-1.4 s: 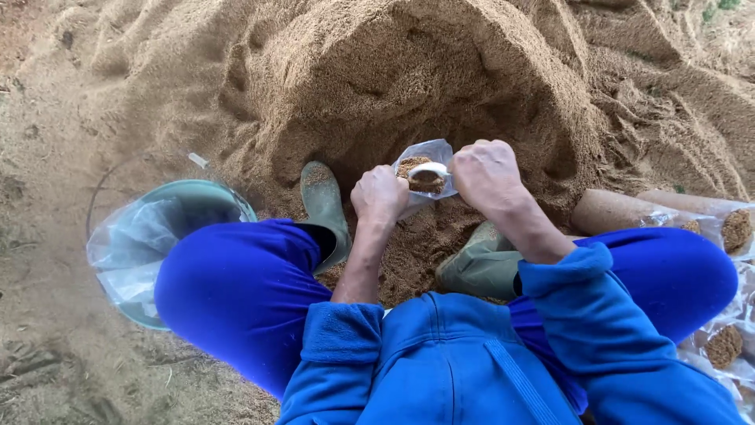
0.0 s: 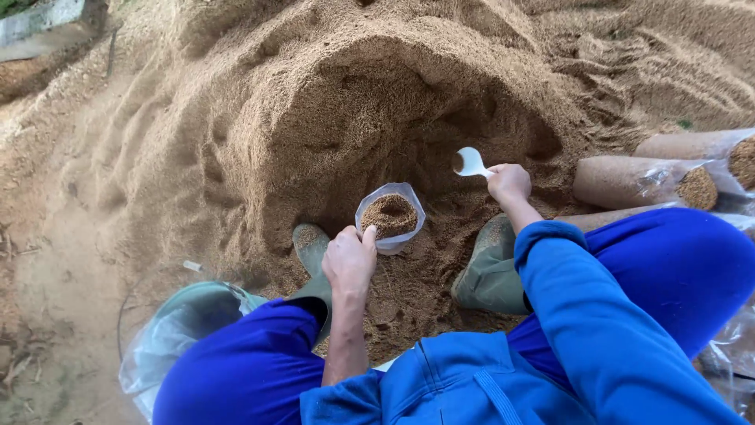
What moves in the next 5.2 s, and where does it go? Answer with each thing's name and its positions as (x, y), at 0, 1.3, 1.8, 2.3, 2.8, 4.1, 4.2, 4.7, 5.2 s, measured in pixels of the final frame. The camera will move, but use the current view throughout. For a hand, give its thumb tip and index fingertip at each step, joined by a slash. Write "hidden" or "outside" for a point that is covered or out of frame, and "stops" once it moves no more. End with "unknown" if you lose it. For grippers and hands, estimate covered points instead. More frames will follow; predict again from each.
white plastic scoop: (471, 163) (423, 155) (390, 208) (393, 206) (397, 204) (506, 148) (485, 156) (539, 107) (523, 113)
left hand: (373, 230)/(366, 245) (364, 233)/(367, 236) (364, 238)/(368, 237) (365, 241)/(369, 241) (368, 244)/(371, 243) (377, 234)/(381, 247) (379, 234)/(383, 248) (379, 235)/(381, 253) (379, 234)/(377, 256)
right hand: (486, 179)/(483, 171) (462, 175)/(454, 162) (437, 210)/(423, 208) (409, 229)/(411, 232) (433, 207)/(435, 214) (505, 168)/(502, 159) (497, 171)/(490, 158) (541, 143)/(537, 140) (523, 156)/(517, 140)

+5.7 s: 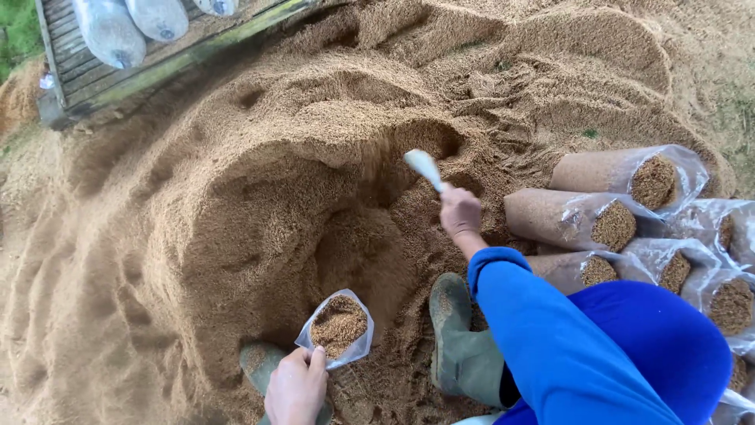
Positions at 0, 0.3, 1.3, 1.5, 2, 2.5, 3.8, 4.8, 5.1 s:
white plastic scoop: (422, 165) (501, 154) (416, 165) (398, 166) (348, 169) (369, 180) (413, 201) (362, 227) (341, 268)
left hand: (317, 351)/(322, 370) (317, 351)/(326, 369) (315, 352)/(323, 364) (315, 355)/(324, 366) (316, 354)/(324, 367) (316, 349)/(325, 363) (317, 350)/(321, 355) (312, 337)/(318, 335) (311, 332)/(318, 331)
right hand: (443, 189)/(439, 195) (496, 187)/(493, 181) (425, 179)/(412, 164) (415, 202)/(406, 185) (388, 185)/(373, 182) (386, 190)/(369, 176) (428, 223)/(425, 220) (405, 233)/(400, 225) (396, 271)/(386, 259)

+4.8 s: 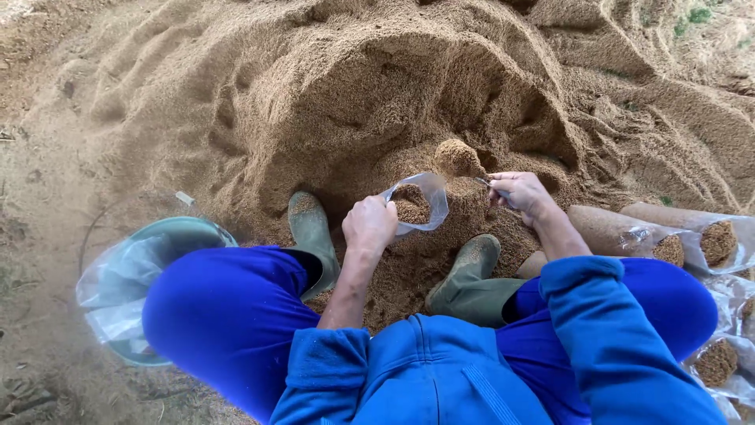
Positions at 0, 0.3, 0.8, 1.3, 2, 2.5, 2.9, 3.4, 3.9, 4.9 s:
white plastic scoop: (460, 162) (442, 172) (425, 180) (417, 207) (472, 190) (455, 196) (452, 171) (430, 179) (413, 186) (403, 202)
clear plastic bag of sawdust: (414, 204) (413, 205) (416, 204) (410, 198) (400, 194) (403, 196) (403, 200) (401, 203) (406, 199) (402, 197)
left hand: (389, 208)/(386, 215) (390, 204)/(387, 212) (390, 203)/(388, 211) (381, 201)/(377, 206) (368, 207)/(364, 213) (375, 213)/(374, 217) (377, 214)/(376, 216) (378, 215)/(376, 214) (379, 213)/(378, 213) (368, 213)/(369, 215)
right hand: (494, 185)/(490, 179) (489, 197)/(481, 187) (468, 201)/(457, 197) (460, 203)/(455, 209) (492, 204)/(487, 199) (462, 204)/(460, 196) (481, 191)/(478, 182) (475, 193)/(468, 182) (451, 192)/(450, 197) (437, 207)/(437, 213)

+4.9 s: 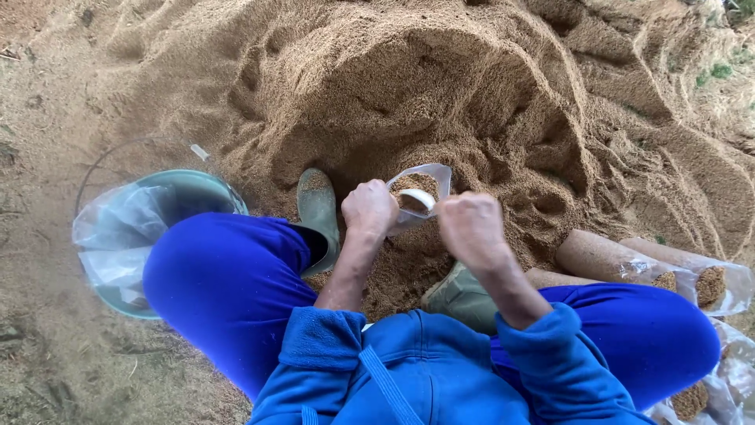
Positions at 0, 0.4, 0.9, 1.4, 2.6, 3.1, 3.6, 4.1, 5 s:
white plastic scoop: (416, 198) (419, 185) (424, 206) (427, 203) (452, 190) (475, 173) (434, 183) (415, 207) (427, 199)
left hand: (380, 203)/(380, 206) (380, 202)/(379, 206) (386, 203)/(384, 208) (401, 212)/(388, 217) (398, 204)/(395, 216) (394, 199)/(389, 205) stops
right hand: (450, 209)/(448, 215) (455, 205)/(452, 209) (464, 209)/(462, 214) (471, 214)/(467, 215) (467, 226)/(465, 215) (502, 211)/(500, 195) (478, 205)/(469, 201) (456, 216)/(448, 218) (468, 212)/(466, 217)

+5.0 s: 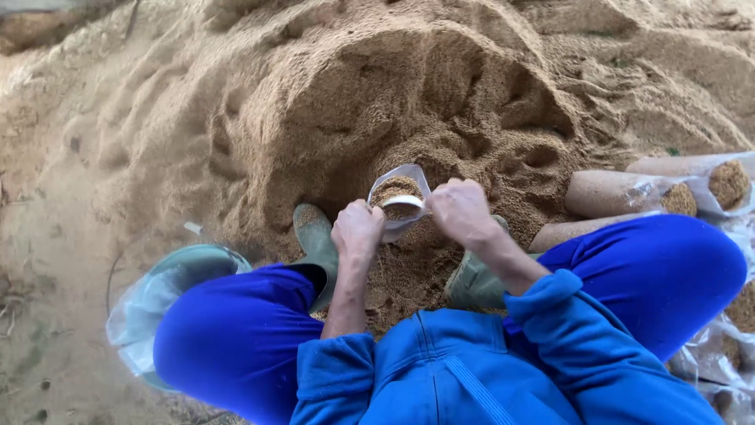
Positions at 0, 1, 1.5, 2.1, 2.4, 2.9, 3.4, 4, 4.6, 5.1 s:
white plastic scoop: (403, 203) (469, 201) (440, 187) (443, 156) (416, 177) (405, 172) (392, 185) (388, 207) (395, 184) (402, 195)
left hand: (374, 213)/(374, 218) (373, 208)/(366, 211) (364, 203)/(364, 209) (368, 200)/(366, 208) (368, 198)/(366, 208) (371, 205)/(368, 212) (363, 208)/(364, 213) (362, 205)/(363, 209) stops
right hand: (444, 203)/(445, 207) (481, 208)/(483, 208) (463, 208)/(459, 197) (480, 176)/(476, 163) (458, 185)/(451, 177) (444, 176)/(437, 180) (431, 197)/(434, 199) (426, 206)/(426, 210) (430, 186)/(432, 189) (435, 200)/(435, 199)

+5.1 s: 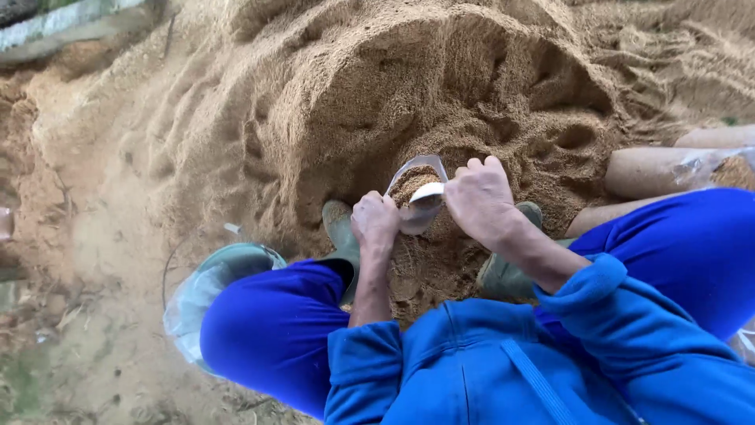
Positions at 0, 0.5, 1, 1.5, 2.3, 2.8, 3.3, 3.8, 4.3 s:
white plastic scoop: (427, 192) (430, 190) (419, 184) (425, 179) (419, 192) (425, 195) (404, 171) (407, 179) (404, 190)
clear plastic bag of sawdust: (416, 192) (417, 188) (413, 191) (409, 198) (407, 196) (412, 205) (414, 212) (416, 217) (415, 222)
left hand: (387, 202)/(386, 209) (390, 200)/(388, 208) (381, 201)/(379, 210) (369, 207)/(367, 216) (375, 216)/(374, 226) (382, 223)/(385, 230) (394, 226)/(395, 232) (388, 224)/(387, 229) (398, 238)/(394, 242)
right hand: (463, 194)/(462, 193) (462, 182)/(466, 181) (457, 187)/(458, 187) (454, 184)/(457, 192) (460, 186)/(457, 195) (462, 194)/(462, 202) (439, 184)/(447, 183) (447, 199)/(453, 201) (447, 202)/(448, 203)

